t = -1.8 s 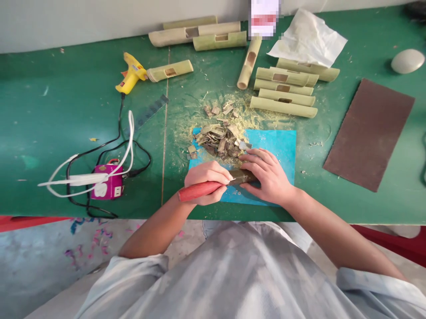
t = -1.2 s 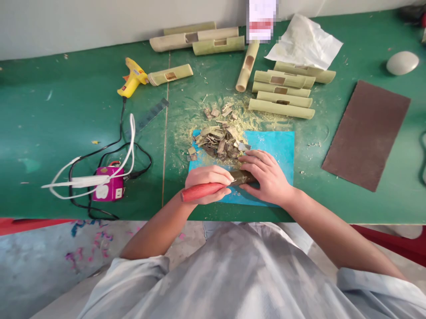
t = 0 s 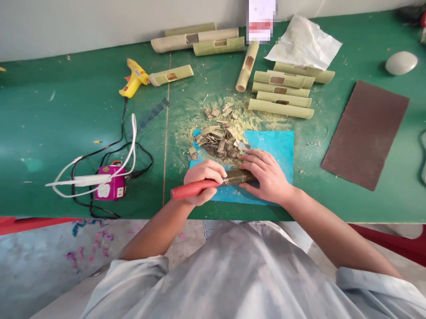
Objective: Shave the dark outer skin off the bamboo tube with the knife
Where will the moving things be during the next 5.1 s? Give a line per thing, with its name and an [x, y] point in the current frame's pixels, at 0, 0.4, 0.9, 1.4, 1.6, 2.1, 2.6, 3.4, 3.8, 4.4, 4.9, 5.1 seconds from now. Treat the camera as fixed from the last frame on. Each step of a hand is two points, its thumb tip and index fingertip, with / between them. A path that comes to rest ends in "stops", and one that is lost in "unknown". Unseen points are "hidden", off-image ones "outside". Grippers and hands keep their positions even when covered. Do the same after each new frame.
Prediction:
left hand: [218, 187]/[223, 184] [217, 183]/[211, 179] [214, 182]/[210, 180] [217, 188]/[215, 183] [212, 180]/[215, 178] [220, 188]/[218, 185] [214, 179]/[216, 180] [219, 182]/[221, 180] [212, 181]/[215, 179] [213, 177]/[215, 176] [219, 188]/[221, 189] [214, 186]/[216, 187]

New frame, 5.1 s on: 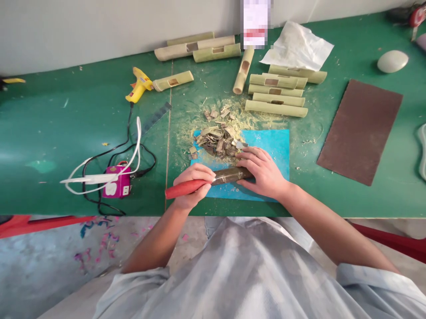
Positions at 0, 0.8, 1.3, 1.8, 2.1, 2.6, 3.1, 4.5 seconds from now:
red-handled carving knife: [191, 186] [193, 187] [195, 185] [200, 188] [201, 186] [209, 186] [212, 184] [201, 179]
left hand: [213, 182]/[214, 183] [215, 182]/[215, 182] [216, 181]/[217, 181] [222, 184]/[221, 182] [222, 180]/[223, 181] [229, 189]/[231, 179] [231, 186]/[233, 179] [222, 179]/[225, 177]

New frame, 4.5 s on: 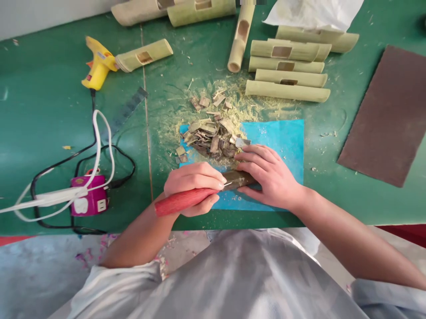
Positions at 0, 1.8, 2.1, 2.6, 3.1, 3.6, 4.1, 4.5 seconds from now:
red-handled carving knife: [192, 198] [177, 206] [187, 203] [179, 215] [189, 205] [181, 211] [189, 208] [176, 207]
left hand: [221, 193]/[225, 191] [212, 199]/[212, 195] [223, 197]/[222, 198] [217, 199]/[216, 205] [225, 203]/[226, 198] [215, 200]/[218, 203] [222, 201]/[226, 200] [214, 197]/[214, 202]

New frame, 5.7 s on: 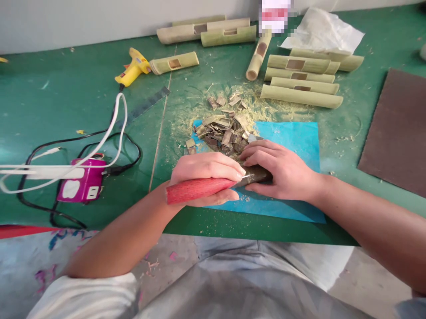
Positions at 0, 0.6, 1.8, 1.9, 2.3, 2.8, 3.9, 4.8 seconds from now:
red-handled carving knife: [204, 187] [202, 189] [173, 188] [174, 188] [182, 182] [180, 190] [166, 196] [167, 197]
dark-skinned bamboo tube: [250, 175] [249, 176] [238, 176] [238, 176] [238, 177] [236, 177] [230, 180] [230, 179]
left hand: [243, 200]/[242, 183] [238, 184]/[239, 186] [221, 179]/[220, 185] [220, 178]/[219, 184] [227, 175]/[225, 181] [210, 203]/[220, 186] [194, 199]/[207, 188] [202, 198]/[211, 192]

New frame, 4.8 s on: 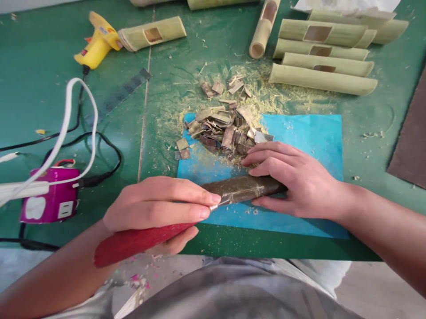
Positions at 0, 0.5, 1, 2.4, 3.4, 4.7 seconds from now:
red-handled carving knife: [153, 235] [158, 219] [157, 221] [157, 230] [174, 238] [176, 252]
left hand: [203, 224]/[214, 220] [195, 219]/[211, 208] [195, 220]/[209, 207] [208, 215]/[220, 208] [218, 223]/[229, 218] [225, 221]/[240, 229]

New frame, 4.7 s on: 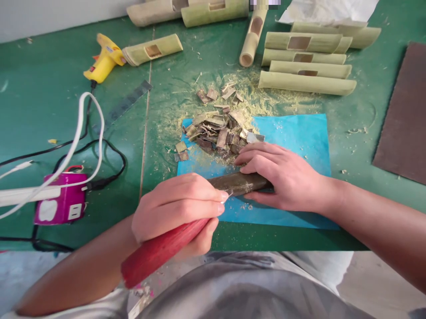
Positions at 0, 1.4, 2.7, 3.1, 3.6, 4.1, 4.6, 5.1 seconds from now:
red-handled carving knife: [173, 239] [162, 259] [307, 163] [302, 165] [304, 169] stops
dark-skinned bamboo tube: [234, 184] hidden [240, 172] stops
left hand: [218, 213]/[230, 218] [237, 235]/[228, 191] [229, 173]/[238, 163] [228, 176]/[235, 165] stops
right hand: [243, 193]/[244, 178] [200, 248]/[185, 219] [264, 184]/[266, 165] [260, 177]/[257, 170] [260, 179]/[255, 172] [259, 179]/[254, 174] [258, 174]/[253, 174] [260, 176]/[255, 171]

